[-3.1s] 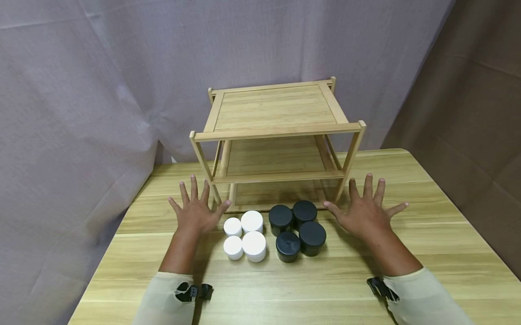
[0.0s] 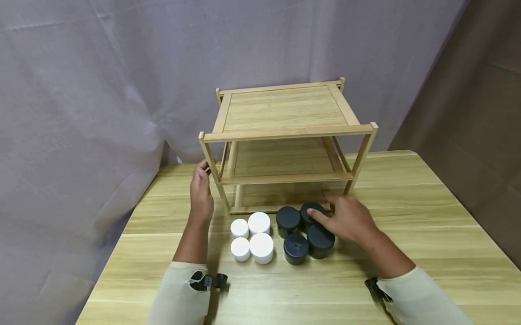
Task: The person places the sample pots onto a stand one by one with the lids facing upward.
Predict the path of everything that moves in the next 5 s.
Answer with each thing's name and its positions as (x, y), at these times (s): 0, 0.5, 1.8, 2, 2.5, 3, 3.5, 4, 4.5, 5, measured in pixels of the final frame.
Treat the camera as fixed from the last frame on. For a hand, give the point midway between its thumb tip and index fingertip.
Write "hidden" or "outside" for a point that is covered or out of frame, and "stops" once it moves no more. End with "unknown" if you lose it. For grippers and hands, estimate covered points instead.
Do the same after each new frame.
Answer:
large black lidded sample pot: (312, 215) (312, 215) (313, 214) (314, 214) (317, 211) (320, 208) (321, 206) (330, 200) (331, 203) (331, 205)
right hand: (324, 204) (320, 206) (321, 209) (322, 209) (325, 208) (328, 204) (328, 200) (338, 197) stops

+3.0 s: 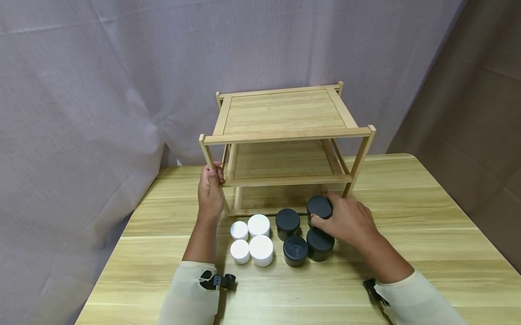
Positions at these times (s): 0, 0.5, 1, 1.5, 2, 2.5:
large black lidded sample pot: (319, 210) (320, 208) (329, 202) (330, 204) (330, 206) (335, 190)
right hand: (327, 206) (327, 202) (337, 199) (335, 202) (336, 202) (344, 182)

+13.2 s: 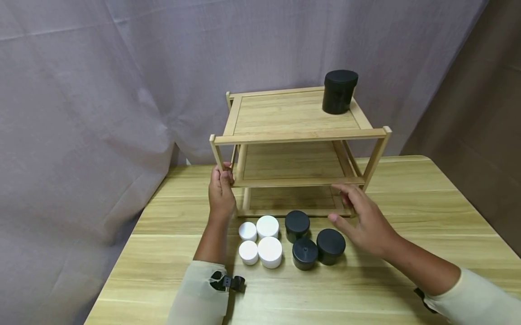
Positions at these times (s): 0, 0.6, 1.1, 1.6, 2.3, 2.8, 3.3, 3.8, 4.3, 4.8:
right hand: (336, 199) (335, 213) (334, 222) (334, 230) (336, 239) stops

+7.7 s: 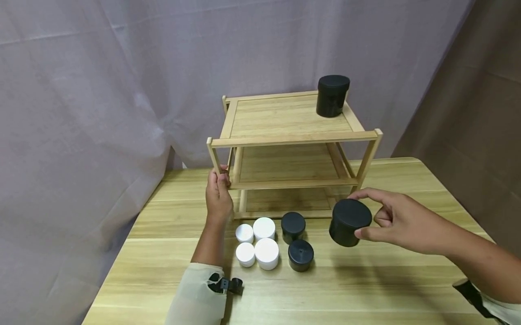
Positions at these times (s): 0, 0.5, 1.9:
large black lidded sample pot: (349, 222) (354, 210) (356, 161)
right hand: (357, 215) (362, 201) (367, 150)

